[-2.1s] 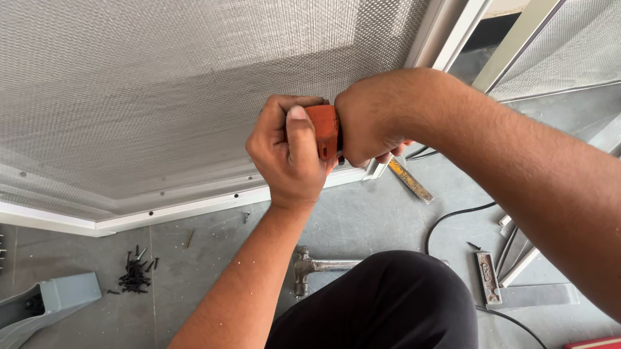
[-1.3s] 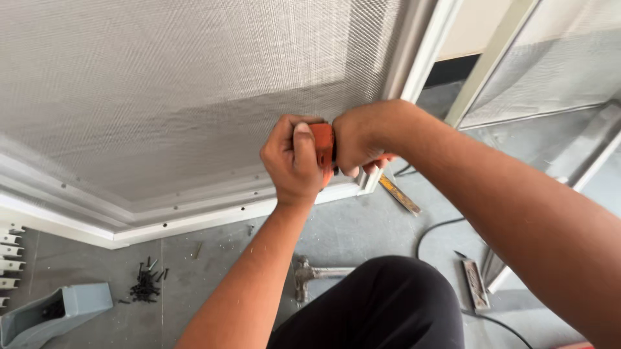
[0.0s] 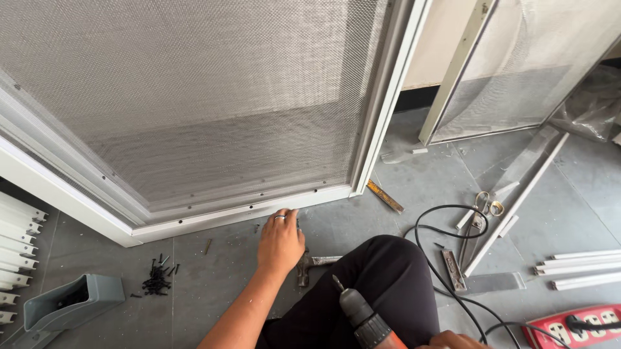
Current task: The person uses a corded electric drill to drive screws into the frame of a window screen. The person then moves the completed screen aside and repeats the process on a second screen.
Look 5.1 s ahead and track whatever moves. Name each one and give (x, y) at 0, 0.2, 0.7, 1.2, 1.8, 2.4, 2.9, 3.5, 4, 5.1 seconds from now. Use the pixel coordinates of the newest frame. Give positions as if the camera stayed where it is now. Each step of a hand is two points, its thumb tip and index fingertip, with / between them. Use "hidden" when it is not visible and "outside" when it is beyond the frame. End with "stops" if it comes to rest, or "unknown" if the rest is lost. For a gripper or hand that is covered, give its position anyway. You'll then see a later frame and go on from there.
orange corded electric drill: (380, 334) (368, 305) (368, 305) (368, 305) (368, 305) (368, 305) (368, 305) outside outside (383, 168)
small black screw: (315, 191) (315, 191) (315, 191) (318, 185) (308, 212) (316, 203) stops
small black screw: hidden hidden hidden hidden hidden hidden (211, 240) (340, 278) (343, 276) (323, 182)
left hand: (298, 232)/(293, 210) (300, 218)/(298, 195) (298, 208)/(299, 187) (301, 211)/(302, 188) (229, 233)/(228, 216) (149, 252)/(140, 252) (220, 239)/(219, 237) (331, 270)/(340, 275) (333, 267)/(340, 274) (327, 190)/(329, 183)
right hand: outside/(425, 331) (388, 253)/(377, 231) (337, 203)/(322, 188) (311, 182)/(320, 183) (311, 206)/(310, 198) (320, 209)/(321, 204) (408, 274)/(404, 261) outside outside (389, 193)/(401, 188)

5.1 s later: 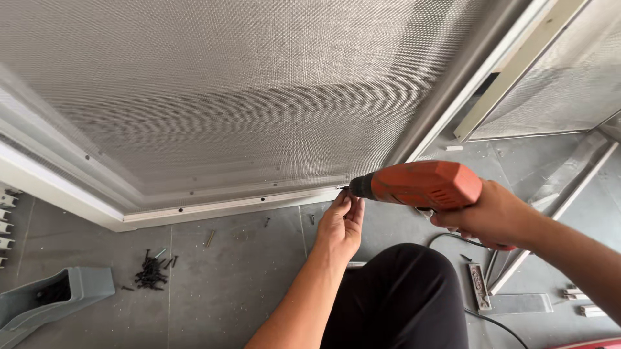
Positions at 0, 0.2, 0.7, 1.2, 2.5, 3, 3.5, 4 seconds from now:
orange corded electric drill: (422, 186) (413, 177) (370, 150) (376, 153) (363, 145) (363, 143) (358, 144) (359, 154)
left hand: (347, 197)/(349, 189) (345, 196)/(347, 186) (342, 125)/(344, 118) (389, 107)/(368, 130) (375, 104)/(371, 122) (374, 102)/(368, 122) (370, 107)/(367, 117) (371, 120)/(358, 136)
right hand: (430, 220)/(442, 213) (420, 208)/(433, 201) (390, 183)/(398, 182) (377, 183)/(400, 180) (381, 172)/(398, 173) (382, 171)/(399, 171) (384, 161)/(387, 166) (380, 184)/(386, 181)

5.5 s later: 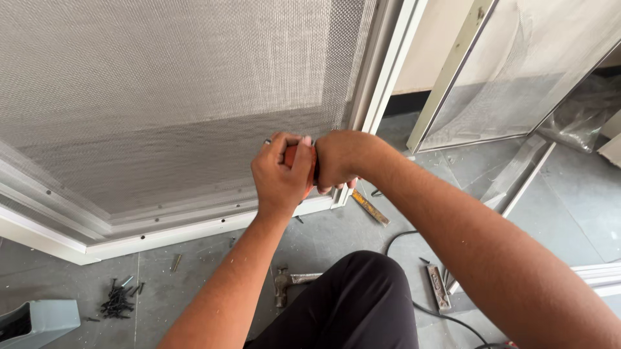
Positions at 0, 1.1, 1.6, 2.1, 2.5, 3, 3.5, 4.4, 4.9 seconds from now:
orange corded electric drill: (307, 165) (307, 169) (313, 170) (327, 171) (341, 178) (348, 180) (350, 178) (339, 176) (337, 177)
left hand: (307, 141)/(303, 146) (286, 234)/(286, 213) (286, 233)/(288, 213) (287, 227)/(288, 209) (286, 228)/(287, 209) (283, 226)/(282, 208) stops
right hand: (327, 193)/(334, 187) (333, 192)/(332, 183) (333, 195)/(332, 178) (350, 186)/(353, 178) (364, 192)/(350, 169) (380, 192)/(356, 168) (381, 191)/(354, 165) (363, 189)/(339, 163) (358, 189)/(344, 167)

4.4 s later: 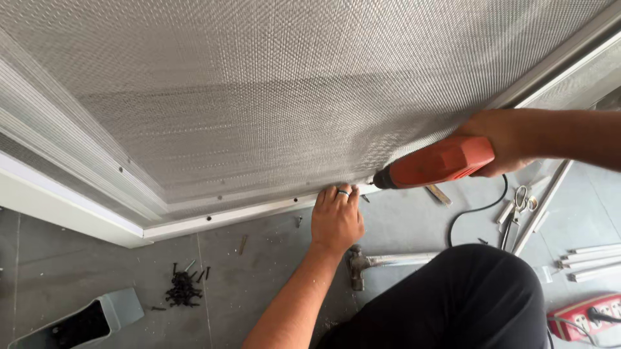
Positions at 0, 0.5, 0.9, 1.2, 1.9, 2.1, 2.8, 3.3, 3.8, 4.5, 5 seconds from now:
orange corded electric drill: (439, 163) (439, 164) (439, 164) (440, 164) (440, 162) (439, 163) (433, 164) (445, 174) (459, 312) (467, 284) (470, 281)
left hand: (356, 209)/(354, 187) (355, 208)/(353, 187) (356, 207)/(353, 186) (356, 207)/(354, 185) (357, 207)/(352, 187) (357, 207)/(352, 187) (356, 209)/(353, 189) (352, 214)/(354, 194) (360, 200)/(347, 191) (264, 263)/(254, 245) (202, 285)/(188, 282)
right hand: (472, 180)/(439, 148) (471, 180)/(445, 154) (472, 180)/(454, 158) (474, 180)/(449, 156) (475, 178)/(451, 156) (476, 178)/(451, 160) (465, 175)/(449, 160) (474, 202)/(477, 184) (473, 340)/(493, 310) (473, 300)/(488, 280) (472, 293)/(485, 279)

